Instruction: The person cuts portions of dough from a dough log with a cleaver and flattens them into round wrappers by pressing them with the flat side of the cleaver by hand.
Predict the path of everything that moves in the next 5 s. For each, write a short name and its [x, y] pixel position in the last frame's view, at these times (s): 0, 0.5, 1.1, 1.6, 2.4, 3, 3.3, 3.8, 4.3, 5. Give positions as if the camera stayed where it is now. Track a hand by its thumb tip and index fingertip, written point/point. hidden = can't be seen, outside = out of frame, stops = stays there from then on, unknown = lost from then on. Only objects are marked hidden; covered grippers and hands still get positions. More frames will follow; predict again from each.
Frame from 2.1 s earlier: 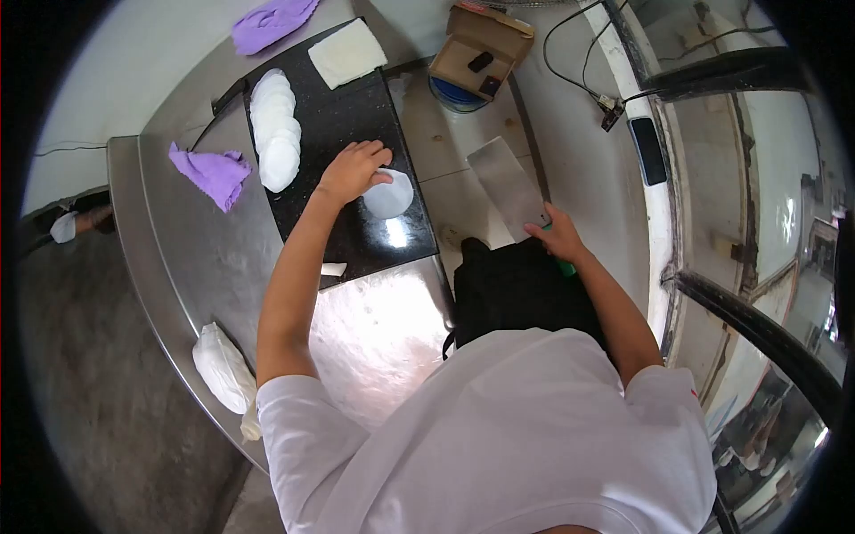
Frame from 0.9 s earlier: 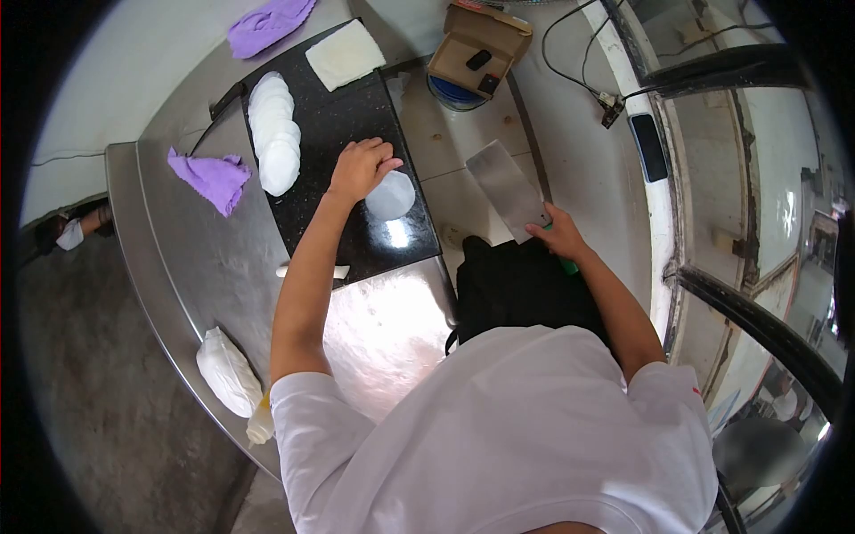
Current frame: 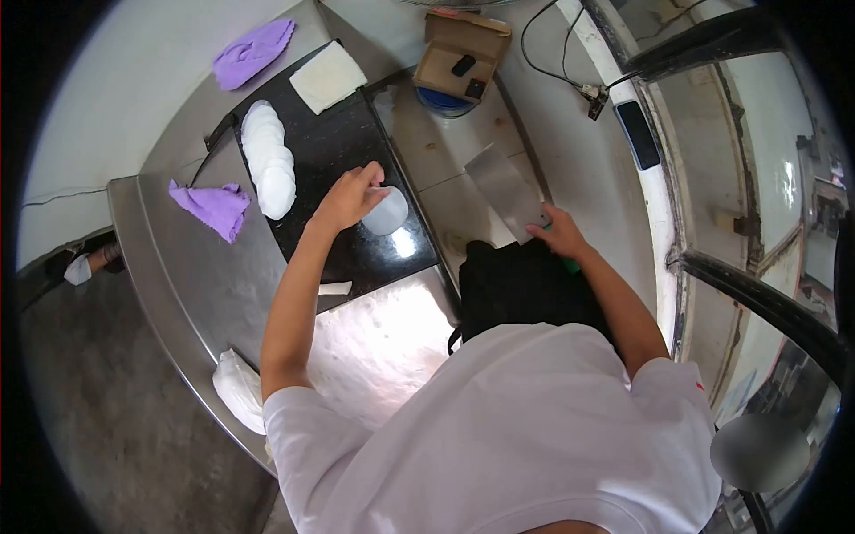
green-handled cleaver: [508, 194] [427, 147] [430, 252] [456, 223] [353, 127] [291, 222] [317, 270] [331, 290] [336, 106] [386, 62]
white dough log: [331, 288] [331, 288] [331, 288] [331, 288] [331, 288] [312, 291] [307, 293] [307, 298] stops
white dough wrapper: [385, 211] [384, 215] [370, 221] [305, 240] [280, 204] stops
white dough wrapper: hidden hidden hidden hidden hidden hidden hidden [340, 311] [363, 220] hidden
left hand: [380, 192]/[375, 184] [371, 197]/[373, 193] [357, 217]/[358, 201] [300, 240]/[293, 227] [268, 235]/[251, 244] [349, 294]/[334, 301] [345, 290]/[339, 300] [347, 305]/[347, 311] [371, 215]/[365, 212] [360, 157]/[328, 169]
right hand: [528, 227]/[534, 211] [459, 174]/[463, 159] [467, 261]/[463, 239] [499, 248]/[501, 222] [399, 109]/[394, 101] [317, 184]/[308, 177] [321, 229]/[309, 224] [347, 253]/[334, 251] [378, 111]/[375, 98] [419, 90]/[421, 80]

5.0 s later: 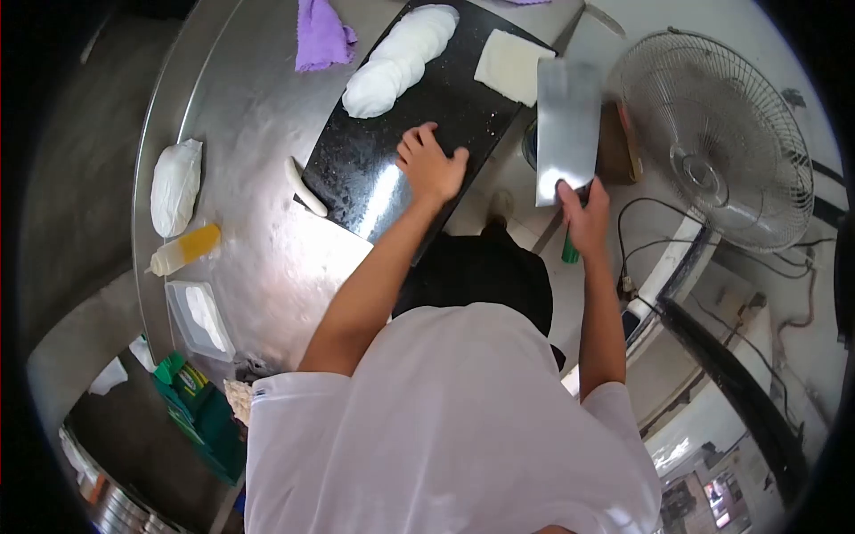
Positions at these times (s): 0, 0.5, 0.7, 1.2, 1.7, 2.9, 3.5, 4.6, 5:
green-handled cleaver: [568, 133] [520, 76] [541, 49] [518, 69] [510, 192] [430, 173] [437, 167] [437, 194] [444, 178]
left hand: [462, 149]/[433, 125] [472, 192]/[452, 154] [473, 194]/[454, 157] [475, 187]/[460, 156] [451, 158]/[430, 128] [473, 188]/[482, 131] [476, 175]/[491, 121] [476, 205]/[485, 146] [481, 185]/[480, 122]
right hand: [558, 180]/[566, 171] [523, 97]/[535, 108] [529, 79]/[535, 92] [520, 89]/[535, 108] [509, 228]/[517, 241] [443, 225]/[471, 193] [450, 213]/[479, 186] [460, 241]/[481, 207] [471, 225]/[486, 186]

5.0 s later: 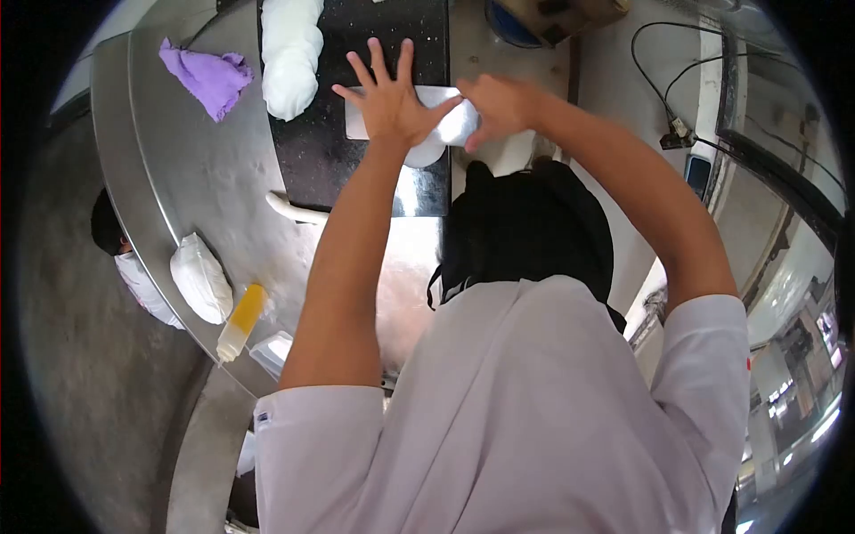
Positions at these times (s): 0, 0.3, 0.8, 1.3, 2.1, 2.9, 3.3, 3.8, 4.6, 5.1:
green-handled cleaver: [414, 115] [409, 102] [408, 93] [408, 84] [410, 77] [405, 70] [444, 103] [520, 115] [430, 176] [407, 125]
white dough wrapper: [422, 150] [422, 150] [422, 150] [422, 150] [422, 150] [422, 150] [422, 150] [414, 144] [323, 129] [287, 112]
left hand: [459, 97]/[410, 37] [453, 83]/[404, 32] [446, 63]/[376, 24] [447, 56]/[394, 8] [453, 58]/[420, 1] [442, 61]/outside [415, 141]/[450, 117] [402, 124]/[420, 111] [330, 141]/[319, 117] [279, 128]/[250, 133]
right hand: [474, 144]/[466, 95] [467, 116]/[463, 68] [466, 98]/[448, 53] [466, 105]/[451, 62] [463, 109]/[453, 64] [449, 99]/[447, 53] [475, 149]/[479, 120] [549, 170]/[561, 146] [473, 200]/[474, 172] [457, 117]/[451, 92]

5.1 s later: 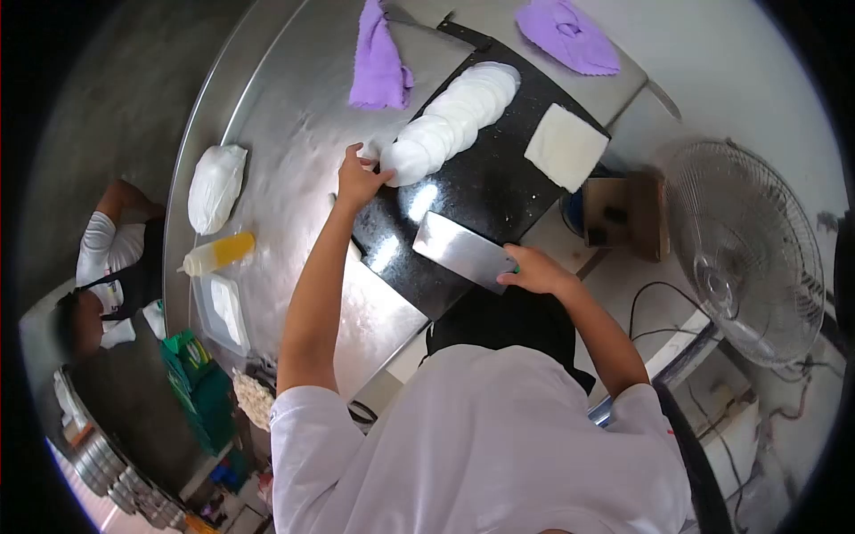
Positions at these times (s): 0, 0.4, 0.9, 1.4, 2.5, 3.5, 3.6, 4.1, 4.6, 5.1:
green-handled cleaver: [466, 252] [453, 223] [365, 242] [364, 246] [522, 295] [581, 226] [589, 200] [576, 162] [571, 181] [529, 314]
white dough log: [353, 246] [334, 234] [334, 239] [323, 236] [342, 227] stops
white dough wrapper: hidden hidden hidden [360, 259] [442, 281] hidden hidden hidden hidden [449, 273]
left hand: [388, 168]/[366, 145] [358, 249]/[340, 237] [364, 264]/[353, 261] [352, 262]/[347, 266] [436, 283]/[435, 280] [480, 254]/[464, 212] [481, 262]/[473, 224] [479, 268]/[474, 235] [478, 261]/[481, 237] [474, 243]/[452, 207]
right hand: [499, 276]/[509, 256] [495, 244]/[499, 226] [402, 225]/[397, 211] [406, 246]/[395, 228] [513, 337]/[524, 340] [571, 270]/[579, 268] [580, 242]/[581, 238] [572, 177]/[573, 197] [562, 205]/[572, 228] [523, 340]/[528, 355]

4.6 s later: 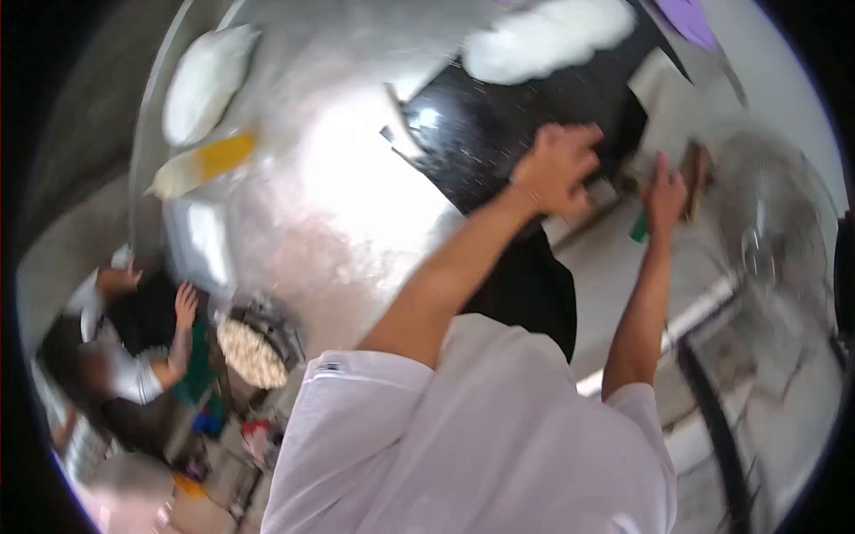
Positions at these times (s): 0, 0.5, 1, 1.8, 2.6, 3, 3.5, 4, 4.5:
green-handled cleaver: [669, 131] [604, 255] [531, 192] [559, 154] [551, 186] [548, 193] [563, 180] [574, 167] [587, 159]
left hand: [577, 189]/[587, 162] [584, 168]/[568, 121] [570, 195]/[581, 134] [589, 178]/[626, 131] [579, 217]/[611, 170] [578, 212]/[611, 166] [591, 203]/[622, 150] [603, 187]/[629, 136] [610, 165]/[630, 113]
right hand: [660, 151]/[656, 176] [596, 283]/[595, 299] [540, 242]/[569, 218] [552, 209]/[585, 191] [544, 242]/[576, 226] [546, 244]/[578, 219] [568, 234]/[594, 207] [582, 218]/[607, 186] [602, 208]/[627, 169]

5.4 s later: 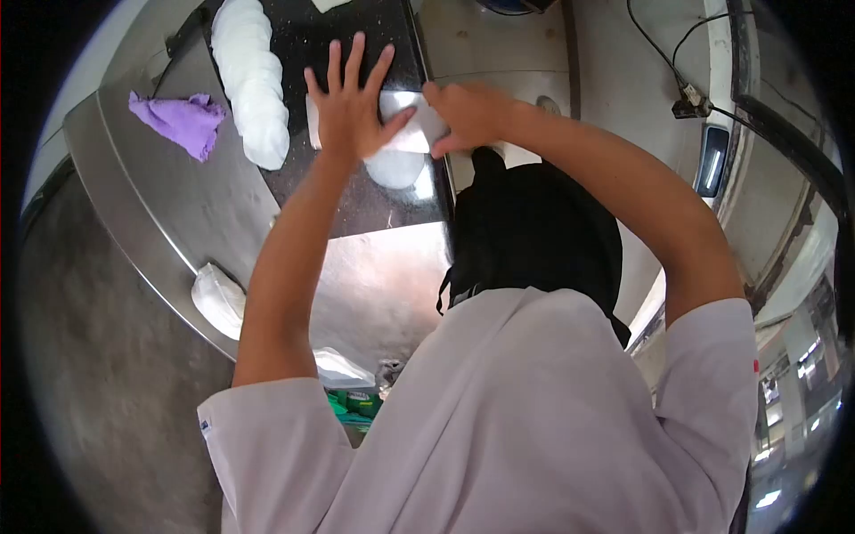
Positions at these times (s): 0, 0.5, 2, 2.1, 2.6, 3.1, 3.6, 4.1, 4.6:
green-handled cleaver: [379, 121] [372, 121] [420, 55] [386, 75] [431, 217] [399, 157] [382, 118] [305, 205] [326, 216]
white dough wrapper: [394, 163] [394, 163] [394, 163] [394, 163] [342, 165] [278, 161] stops
left hand: [414, 104]/[395, 43] [407, 105]/[401, 50] [385, 126]/[391, 119] [384, 125]/[392, 114] [338, 177]/[329, 156] [272, 176]/[260, 177] [286, 228]/[268, 242] [351, 219]/[331, 232] [336, 229]/[332, 242]
right hand: [442, 155]/[438, 102] [429, 158]/[436, 101] [461, 98]/[465, 74] [430, 107]/[430, 85] [476, 227]/[476, 203] [442, 132]/[431, 113] [431, 91]/[420, 71] [324, 160]/[313, 147] [335, 174]/[326, 172]

